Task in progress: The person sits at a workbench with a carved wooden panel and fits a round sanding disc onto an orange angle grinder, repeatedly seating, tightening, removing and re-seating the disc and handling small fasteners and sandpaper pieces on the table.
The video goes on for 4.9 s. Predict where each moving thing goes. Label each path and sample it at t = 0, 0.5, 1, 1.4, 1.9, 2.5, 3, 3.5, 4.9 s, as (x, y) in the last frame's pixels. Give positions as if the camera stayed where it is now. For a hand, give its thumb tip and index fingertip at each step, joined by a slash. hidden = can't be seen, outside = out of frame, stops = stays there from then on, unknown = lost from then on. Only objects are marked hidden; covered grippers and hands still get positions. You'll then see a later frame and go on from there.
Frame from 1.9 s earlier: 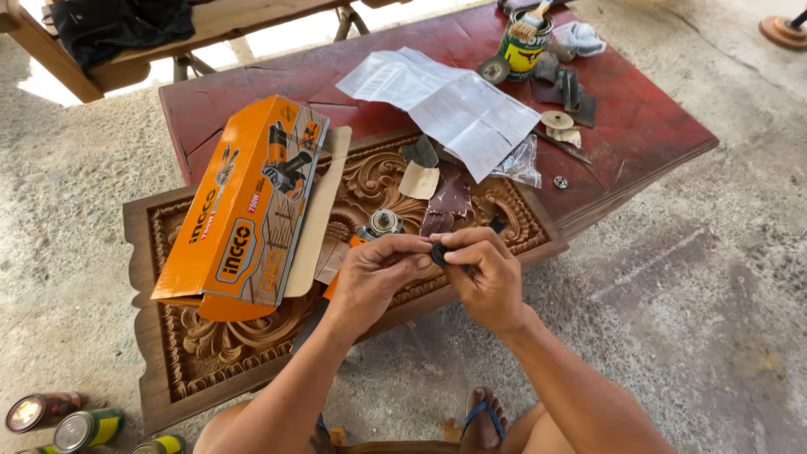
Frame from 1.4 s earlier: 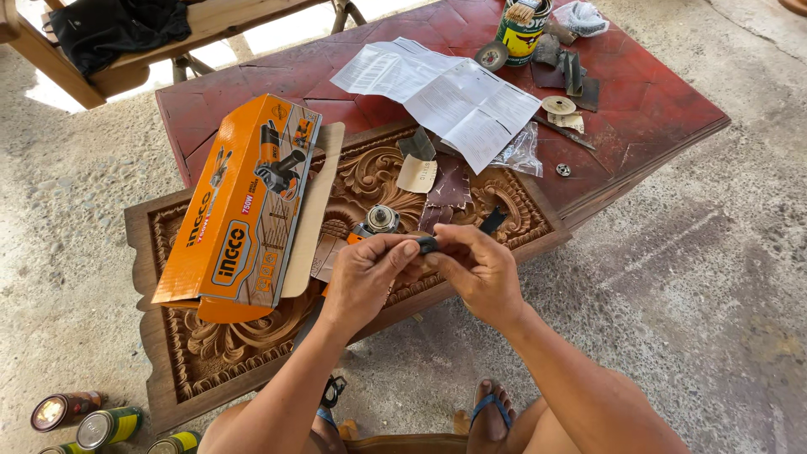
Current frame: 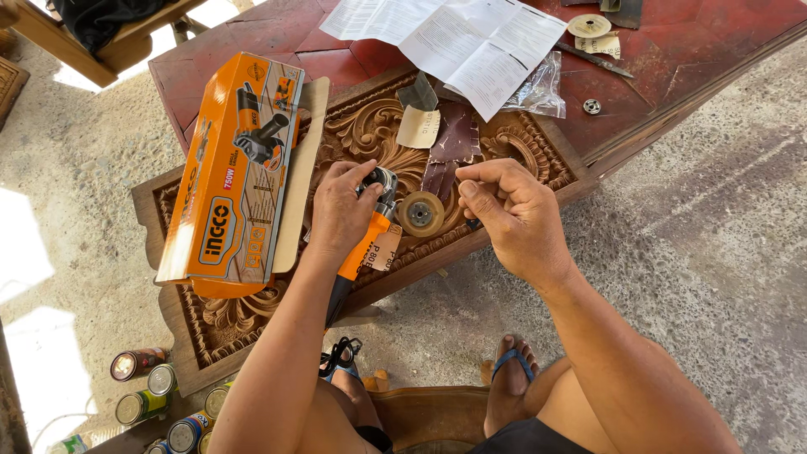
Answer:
orange angle grinder: (361, 243) (361, 243) (361, 243) (367, 228) (429, 262) (439, 300) (423, 302) (432, 296) (435, 292)
small black flange ring: (372, 180) (373, 177) (374, 176) (373, 176) (390, 157) (394, 200) (382, 202) (379, 194) (394, 198)
left hand: (380, 186)/(374, 158) (378, 185)/(363, 164) (375, 188)/(373, 152) (375, 254)/(336, 187) (434, 270)/(388, 184) (383, 220)/(384, 190) (385, 225)/(383, 189) (383, 218)/(366, 198) (392, 223)/(390, 186)
right hand: (469, 188)/(462, 180) (468, 190)/(462, 180) (474, 184)/(467, 178) (468, 205)/(460, 200) (439, 214)/(438, 176) (436, 245)/(453, 198) (431, 240)/(435, 199) (446, 236)/(447, 194) (444, 232)/(444, 193)

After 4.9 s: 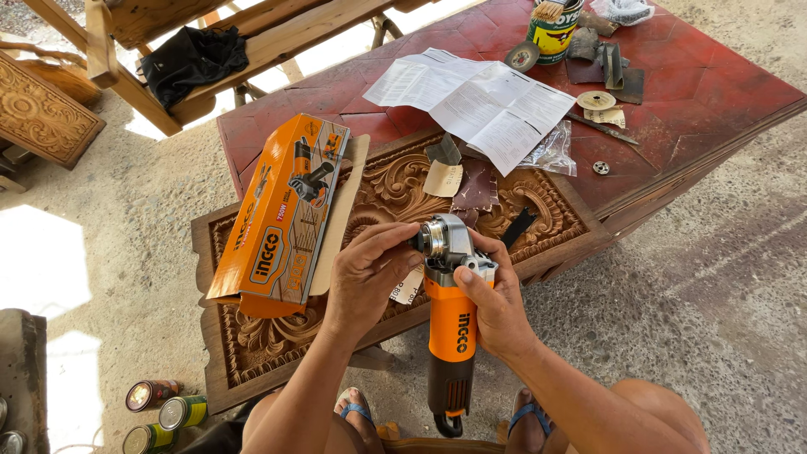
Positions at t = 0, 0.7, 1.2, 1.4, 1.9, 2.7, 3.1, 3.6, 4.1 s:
orange angle grinder: (453, 322) (450, 321) (447, 310) (454, 277) (405, 251) (399, 257) (397, 267) stops
small black flange ring: (419, 240) (411, 235) (419, 222) (443, 191) (425, 196) (401, 204) stops
orange INGCO cardboard box: (286, 214) (286, 214) (286, 214) (286, 214) (286, 214) (286, 214) (293, 214) (322, 117) (323, 118)
left hand: (416, 260)/(416, 228) (410, 258)/(410, 219) (427, 240)/(416, 208) (451, 246)/(434, 196) (422, 289)/(411, 261) (421, 275)/(379, 245) (320, 306)/(270, 250) (301, 165)/(283, 111) (359, 188)/(357, 179)
right hand: (462, 271)/(464, 237) (451, 273)/(458, 237) (472, 250)/(451, 236) (491, 209)/(447, 204) (482, 214)/(484, 189) (445, 256)/(478, 242) (451, 252)/(472, 245) (481, 271)/(503, 250) (460, 226)/(472, 227)

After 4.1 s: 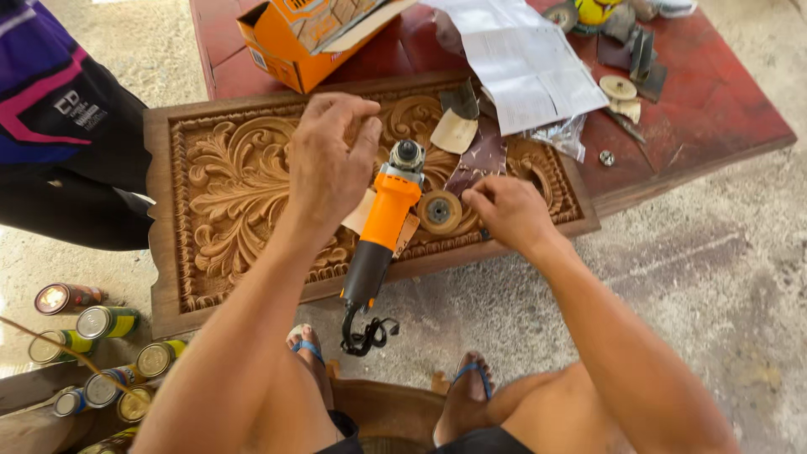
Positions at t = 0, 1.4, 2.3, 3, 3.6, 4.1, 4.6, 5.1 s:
tan round sanding disc: (439, 212) (405, 141) (410, 145) (410, 148) (399, 147) (403, 146) (399, 142) (411, 138)
silver lock nut: (439, 211) (405, 139) stops
left hand: (371, 125)/(370, 113) (396, 135)/(388, 116) (398, 136)/(392, 122) (412, 150)/(416, 141) (408, 151)/(400, 140) (409, 133)/(413, 131) (408, 141)/(391, 138) (421, 152)/(434, 143)
right hand: (464, 192)/(472, 195) (421, 138)/(422, 131) (425, 143)/(444, 134) (476, 125)/(470, 119) (557, 145)/(549, 143) (549, 152)/(544, 147) (496, 159)/(497, 155) (465, 155)/(468, 152)

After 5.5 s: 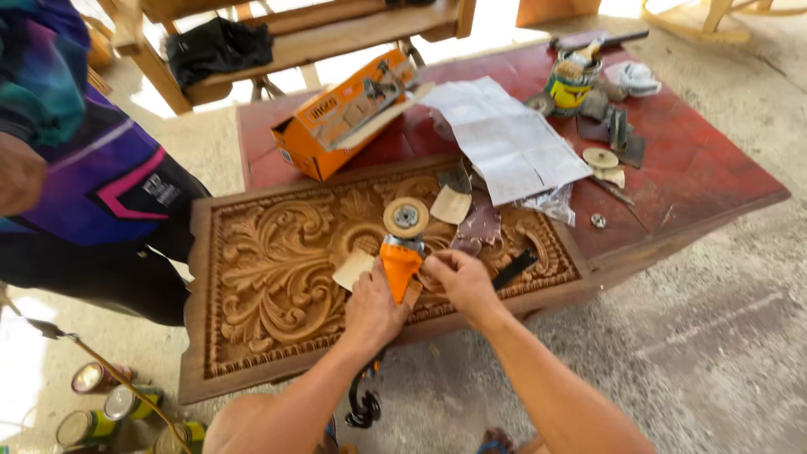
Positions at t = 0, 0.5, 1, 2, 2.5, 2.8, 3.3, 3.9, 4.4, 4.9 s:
orange angle grinder: (397, 275) (449, 265) (457, 264) (472, 334) (476, 362) (483, 357) (485, 340) (478, 265) (477, 315) (467, 329)
tan round sanding disc: (406, 217) (442, 170) (446, 167) (440, 252) (423, 288) (430, 280) (437, 281) (437, 261) (475, 238) (451, 252)
silver lock nut: (406, 217) (441, 168) (444, 166) hidden hidden hidden hidden hidden (474, 238) (447, 250)
left hand: (414, 300)/(378, 256) (457, 289)/(431, 232) outside (424, 251)/(424, 225) (422, 283)/(436, 242) (423, 280)/(439, 258) (427, 275)/(444, 254) (438, 254)/(454, 231) outside (418, 229)/(427, 239)
right hand: (429, 259)/(424, 258) (486, 210)/(454, 212) (490, 200)/(482, 194) (479, 286)/(494, 258) (479, 320)/(489, 275) (483, 317)/(493, 275) (492, 301)/(497, 267) (492, 254)/(495, 221) (523, 266)/(471, 258) (499, 277)/(475, 263)

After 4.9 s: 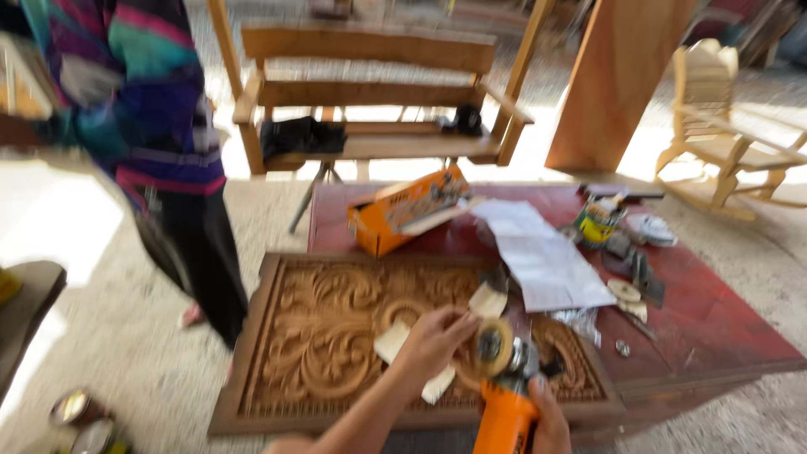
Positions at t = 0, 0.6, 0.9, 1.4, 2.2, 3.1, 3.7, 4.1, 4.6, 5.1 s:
orange angle grinder: (506, 422) (497, 437) (497, 439) outside outside (549, 431) (571, 428) (515, 377) (440, 365) (446, 355)
tan round sanding disc: (493, 347) (460, 362) (436, 372) (482, 374) (524, 391) (566, 338) (561, 333) (546, 315) (477, 322) (476, 326)
silver lock nut: (489, 344) (486, 356) (484, 362) (481, 374) (503, 399) (537, 358) (560, 330) (546, 314) (477, 322) hidden
left hand: (471, 318)/(474, 329) (456, 355)/(473, 336) (441, 305)/(447, 340) (455, 298)/(476, 326) (512, 440)/(543, 363) (587, 329)/(573, 325) (567, 305)/(564, 293) (491, 443)/(475, 373) (420, 407)/(419, 356) (448, 401)/(434, 342)
right hand: (538, 379)/(513, 363) (506, 401)/(511, 364) (483, 419)/(502, 376) (531, 400)/(488, 388) (548, 403)/(501, 379) (564, 371)/(535, 364) (602, 378)/(545, 355) (564, 358)/(531, 345) (476, 308)/(483, 309) (473, 324)/(496, 318)

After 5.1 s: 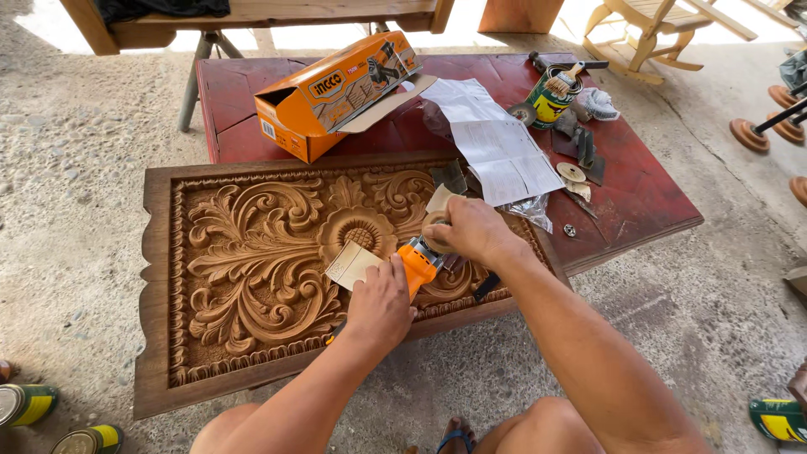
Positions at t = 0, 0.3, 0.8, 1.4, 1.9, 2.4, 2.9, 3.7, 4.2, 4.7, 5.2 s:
orange angle grinder: (410, 271) (411, 271) (413, 270) (414, 288) stops
tan round sanding disc: (436, 231) (434, 231) (440, 228) (442, 230) (483, 205) (476, 256) (487, 256) (478, 249) (478, 246) hidden hidden
left hand: (412, 313)/(391, 255) (408, 304)/(390, 253) (414, 301)/(391, 250) (429, 224)/(430, 226) (429, 213)/(433, 206) (431, 244)/(430, 231) (437, 245)/(432, 225) (435, 237)/(430, 220) (434, 234)/(427, 221) (437, 232)/(429, 220) (441, 234)/(431, 222)
right hand: (434, 230)/(457, 220) (432, 238)/(434, 226) (439, 237)/(463, 229) (479, 215)/(475, 233) (506, 212)/(496, 218) (494, 253)/(494, 255) (485, 245)/(484, 235) (482, 241)/(479, 232) (476, 241)/(469, 232) (469, 245)/(465, 233) (465, 246)/(462, 235)

